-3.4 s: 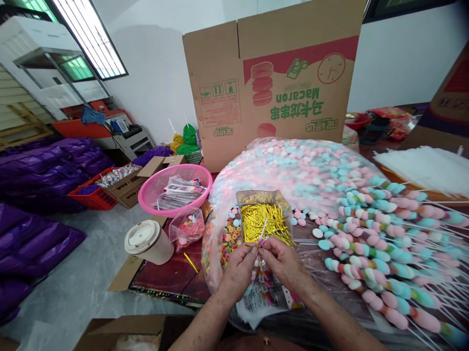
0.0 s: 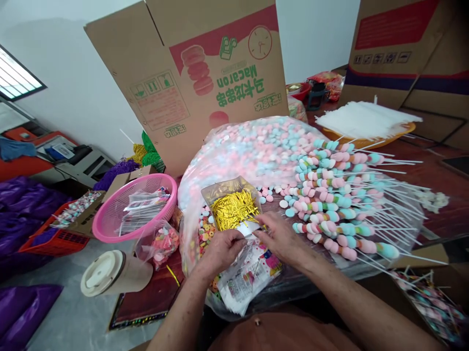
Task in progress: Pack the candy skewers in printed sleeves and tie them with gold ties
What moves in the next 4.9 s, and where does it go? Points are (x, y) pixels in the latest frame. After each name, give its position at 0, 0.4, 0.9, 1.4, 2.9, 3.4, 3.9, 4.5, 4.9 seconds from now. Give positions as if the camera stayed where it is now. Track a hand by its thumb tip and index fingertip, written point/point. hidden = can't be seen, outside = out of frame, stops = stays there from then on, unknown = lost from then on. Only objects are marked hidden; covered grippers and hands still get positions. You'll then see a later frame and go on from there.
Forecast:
printed plastic sleeve: (248, 255) (243, 261) (247, 257) (247, 252) (241, 257) (243, 252) (244, 257) (256, 243) (261, 244)
pastel candy skewer: hidden hidden hidden (330, 246) (340, 249) (308, 236) (321, 221) (302, 244) (289, 249)
left hand: (245, 243)/(245, 249) (235, 246)/(235, 250) (241, 264)/(248, 268) (258, 269)/(247, 241) (240, 249)/(246, 253) (241, 243)/(245, 251) (247, 244)/(250, 254) (253, 237)/(245, 249) (263, 238)/(256, 243)
right hand: (259, 231)/(256, 226) (270, 255)/(268, 255) (259, 239)/(261, 239) (262, 249)/(265, 258) (361, 230)/(357, 231) (353, 242)/(331, 232) (356, 240)/(341, 229) (350, 250)/(329, 240) (332, 254)/(313, 247)

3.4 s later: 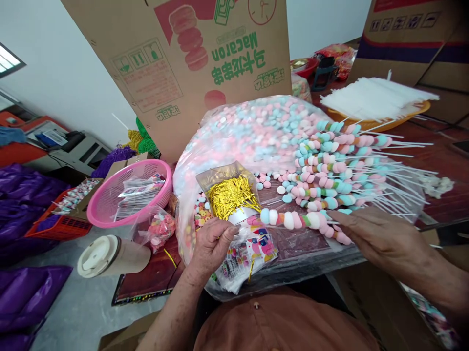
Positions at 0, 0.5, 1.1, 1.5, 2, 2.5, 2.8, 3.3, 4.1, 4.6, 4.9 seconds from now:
printed plastic sleeve: (234, 237) (235, 242) (248, 228) (253, 230) (216, 200) (220, 208) (225, 224) (225, 222) (219, 256) (211, 304) (201, 296)
pastel candy skewer: (302, 220) (315, 206) (295, 229) (282, 234) (239, 218) (224, 212) (225, 225) (224, 222) (218, 256) (210, 304) (199, 295)
left hand: (233, 229)/(237, 236) (239, 229)/(242, 239) (245, 222)/(238, 234) (255, 223)/(248, 228) (228, 186)/(231, 190) (241, 211)/(250, 223) (216, 200)/(227, 205) (228, 245)/(220, 228) (230, 256)/(228, 264) (240, 288)/(233, 299) (225, 289)/(228, 288)
right hand: (347, 226)/(325, 216) (350, 224)/(336, 213) (343, 234)/(322, 225) (325, 238)/(306, 232) (264, 241)/(260, 252) (254, 238)/(248, 244) (251, 243)/(254, 259) (253, 240)/(262, 254) (226, 233)/(233, 242) (236, 281)/(226, 275) (231, 292)/(243, 306)

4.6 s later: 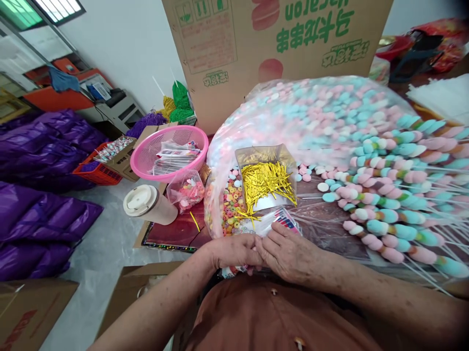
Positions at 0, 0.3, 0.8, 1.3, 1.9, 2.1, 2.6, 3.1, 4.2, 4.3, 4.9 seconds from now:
printed plastic sleeve: (238, 268) (229, 259) (215, 244) (226, 240) (231, 235) (232, 234) (236, 230) (234, 231) (249, 225) (253, 226) (247, 243)
pastel candy skewer: (238, 268) (229, 257) (216, 241) (227, 237) (232, 232) (233, 230) (237, 227) (235, 227) (249, 222) (253, 224) (249, 241)
gold twist tie: hidden hidden hidden hidden hidden hidden hidden (266, 194) (256, 200) (252, 203) (258, 222)
left hand: (272, 264)/(263, 271) (252, 260)/(253, 260) (221, 225)/(223, 229) (234, 215)/(236, 218) (250, 240)/(253, 240) (255, 234)/(256, 236) (243, 206)/(243, 216) (237, 207)/(237, 218) (253, 201)/(254, 208) (253, 204)/(256, 211) (261, 225)/(260, 227)
right hand: (264, 256)/(253, 248) (258, 264)/(268, 280) (245, 217)/(246, 223) (256, 194)/(251, 195) (260, 236)/(264, 248) (265, 217)/(275, 232) (276, 193)/(275, 196) (270, 192)/(270, 198) (262, 203)/(260, 209) (258, 206)/(249, 206) (259, 226)/(251, 220)

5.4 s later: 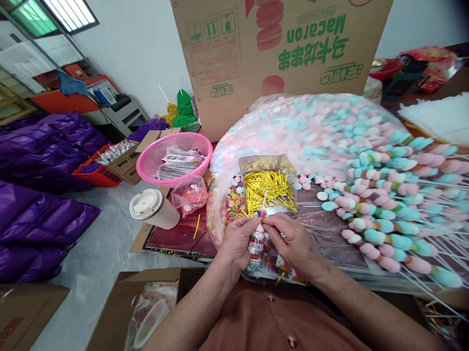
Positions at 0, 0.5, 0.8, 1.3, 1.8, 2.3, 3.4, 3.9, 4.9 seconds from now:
printed plastic sleeve: (256, 246) (260, 230) (258, 210) (314, 202) hidden hidden hidden hidden hidden
pastel candy skewer: (257, 242) (260, 230) (258, 210) (314, 202) hidden hidden hidden hidden hidden
printed plastic sleeve: hidden hidden hidden hidden (303, 226) (304, 223) (321, 222) (309, 223) (297, 210)
left hand: (264, 218)/(262, 225) (210, 198)/(252, 209) (260, 214)/(268, 210) (309, 232)/(296, 202) (298, 238)/(293, 238) (300, 231)/(295, 231) (287, 194)/(277, 188) (311, 220)/(307, 229) (293, 207)/(297, 213)
right hand: (266, 225)/(263, 230) (268, 222)/(267, 233) (254, 225)/(259, 235) (309, 217)/(302, 209) outside/(453, 300) (308, 226)/(310, 231) (377, 215)/(381, 240) (428, 212)/(412, 222) (468, 240)/(452, 228)

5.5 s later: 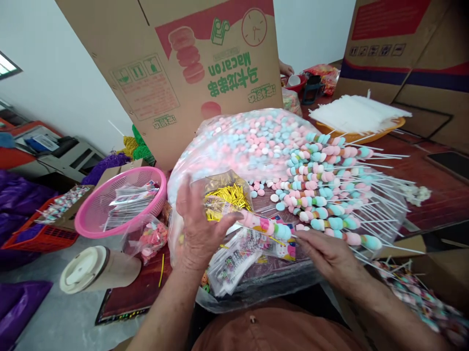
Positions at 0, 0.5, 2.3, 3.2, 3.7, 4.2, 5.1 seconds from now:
printed plastic sleeve: (238, 218) (226, 223) (225, 299) (228, 276) (230, 279) (230, 271) (229, 279)
pastel candy skewer: (264, 226) (228, 224) (227, 296) (228, 271) (230, 273) (231, 265) (230, 272)
gold twist tie: hidden hidden hidden (266, 231) (227, 249) (235, 234) (234, 247)
left hand: (236, 216)/(218, 194) (232, 208)/(237, 220) (247, 272)/(245, 285) (231, 249)/(230, 246) (232, 250)/(238, 248) (232, 251)/(236, 253) (237, 250)/(236, 249)
right hand: (302, 241)/(289, 237) (257, 246)/(254, 257) (246, 271)/(234, 269) (268, 234)/(267, 240) (235, 256)/(226, 248) (236, 251)/(235, 236) (238, 251)/(240, 262)

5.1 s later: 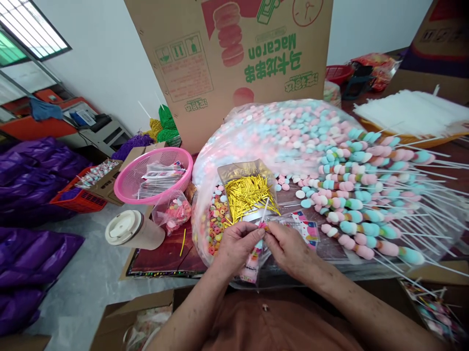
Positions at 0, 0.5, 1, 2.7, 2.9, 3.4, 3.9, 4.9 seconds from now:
printed plastic sleeve: (254, 256) (247, 231) (244, 214) hidden hidden hidden hidden hidden
pastel candy skewer: (255, 251) (246, 234) (243, 218) hidden hidden hidden hidden hidden
gold twist tie: (261, 229) (251, 237) (238, 246) hidden hidden hidden hidden hidden
printed plastic sleeve: hidden hidden hidden (291, 223) (286, 221) (266, 212) (286, 219) (276, 215)
stack of printed sleeves: (293, 231) (293, 231) (293, 231) (285, 237) (273, 244) (264, 244) stops
left hand: (266, 231)/(262, 232) (224, 209)/(248, 212) (243, 226)/(254, 207) (298, 226)/(294, 222) (287, 220)/(282, 225) (260, 207)/(259, 211) (287, 227)/(279, 228) (265, 221)/(270, 218)
right hand: (264, 234)/(265, 244) (258, 240)/(262, 251) (240, 249)/(249, 257) unknown

